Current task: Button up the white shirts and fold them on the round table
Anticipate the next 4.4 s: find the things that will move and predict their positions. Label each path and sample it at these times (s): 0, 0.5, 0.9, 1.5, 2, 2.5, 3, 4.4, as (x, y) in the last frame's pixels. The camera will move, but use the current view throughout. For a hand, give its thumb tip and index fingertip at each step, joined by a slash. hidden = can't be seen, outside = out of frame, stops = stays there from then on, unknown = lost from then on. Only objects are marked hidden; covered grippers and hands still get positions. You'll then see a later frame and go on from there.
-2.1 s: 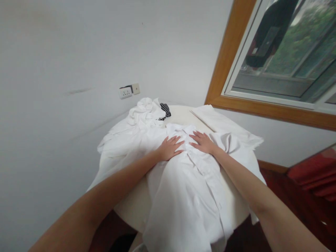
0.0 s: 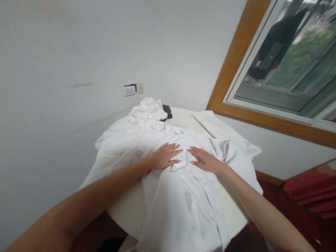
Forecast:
white button-up shirt: (185, 179) (181, 183) (183, 176) (181, 171) (182, 171) (182, 171) (181, 170) (180, 168)
left hand: (178, 163)/(183, 152) (182, 136)/(182, 135) (182, 138)/(182, 133) (182, 135)/(181, 133) (181, 134)/(182, 133) (183, 136)/(183, 135) (185, 135)/(183, 135) (169, 121)/(171, 123)
right hand: (192, 162)/(187, 152) (192, 170)/(187, 159) (199, 138)/(195, 135) (193, 133)/(190, 131) (196, 134)/(194, 131) (195, 132)/(194, 132) stops

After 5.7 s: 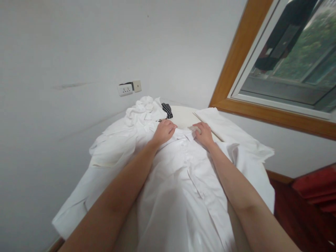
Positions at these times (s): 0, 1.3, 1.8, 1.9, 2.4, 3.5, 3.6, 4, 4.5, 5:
white button-up shirt: (184, 174) (183, 179) (183, 186) (183, 186) (181, 180) (181, 175) (181, 175) (181, 175) stops
left hand: (175, 128)/(176, 128) (179, 135)/(180, 133) (181, 151)/(181, 142) (181, 152)/(181, 143) (179, 135)/(181, 131) (177, 132)/(180, 129) (177, 132)/(180, 130) (179, 132)/(181, 132) (181, 134)/(183, 129) (180, 133)/(183, 130)
right hand: (196, 131)/(193, 127) (195, 136)/(192, 135) (191, 159)/(190, 148) (191, 159)/(190, 148) (187, 136)/(185, 130) (189, 135)/(192, 133) (189, 136)/(190, 136) (187, 132)/(184, 133) (186, 134)/(183, 133) (186, 135)/(182, 134)

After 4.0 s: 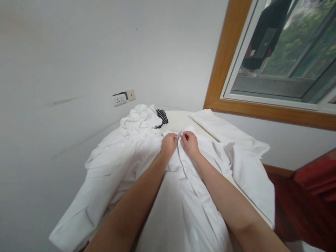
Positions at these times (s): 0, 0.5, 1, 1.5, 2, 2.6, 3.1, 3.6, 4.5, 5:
left hand: (175, 137)/(177, 137) (178, 138)/(179, 134) (176, 138)/(179, 134) (178, 138)/(179, 135) (177, 138)/(179, 136) (176, 140)/(181, 138) (179, 138)/(180, 138) (177, 137)/(179, 137) (178, 139)/(181, 135) (170, 133)/(170, 129)
right hand: (183, 136)/(181, 137) (183, 139)/(180, 138) (182, 139)/(179, 139) (183, 139)/(179, 138) (181, 139)/(178, 139) (181, 139)/(179, 141) (182, 140)/(180, 140) (180, 141)/(179, 140) (182, 135)/(181, 140) (195, 129)/(192, 132)

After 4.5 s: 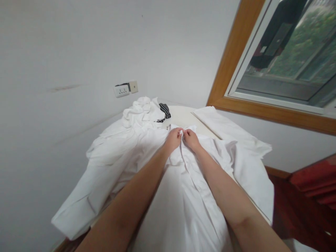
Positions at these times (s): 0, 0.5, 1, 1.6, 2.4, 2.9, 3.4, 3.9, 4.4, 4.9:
left hand: (180, 134)/(183, 130) (173, 127)/(173, 123) (172, 130)/(170, 133) (173, 131)/(166, 132) (175, 126)/(177, 126) (179, 139)/(178, 137) (183, 145)/(178, 141) (181, 141)/(181, 142) (181, 137)/(182, 137) (183, 139)/(183, 139)
right hand: (184, 131)/(183, 135) (198, 125)/(194, 128) (197, 130)/(198, 131) (198, 132)/(200, 132) (192, 126)/(191, 124) (180, 141)/(185, 137) (187, 138)/(187, 140) (188, 135)/(187, 137) (187, 136)/(185, 139) (188, 137)/(186, 140)

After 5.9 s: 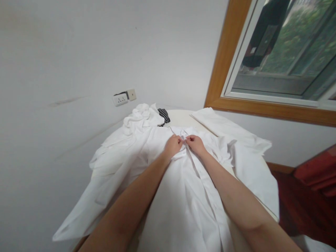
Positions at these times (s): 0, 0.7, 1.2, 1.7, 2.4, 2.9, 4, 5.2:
left hand: (182, 140)/(182, 142) (182, 139)/(182, 142) (180, 138)/(181, 142) (180, 139)/(181, 141) (181, 140)/(182, 140) (178, 140)/(179, 137) (179, 136)/(180, 135) (183, 155)/(185, 150)
right hand: (186, 140)/(185, 140) (187, 140)/(184, 142) (185, 142)/(184, 141) (185, 142)/(183, 142) (185, 138)/(185, 142) (192, 139)/(192, 138) (185, 136)/(188, 131) (190, 156)/(189, 153)

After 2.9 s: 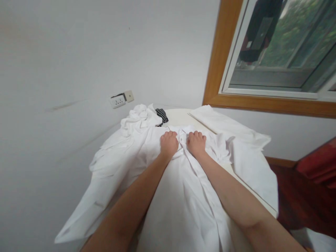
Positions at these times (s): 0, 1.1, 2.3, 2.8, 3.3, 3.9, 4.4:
left hand: (176, 140)/(177, 136) (177, 135)/(178, 134) (182, 154)/(184, 149) (179, 148)/(180, 147) (180, 152)/(181, 152) stops
right hand: (190, 138)/(191, 137) (184, 135)/(187, 129) (188, 155)/(187, 152) (188, 154)/(185, 154) (188, 154)/(185, 155) (186, 155)/(185, 150) (188, 151)/(185, 150)

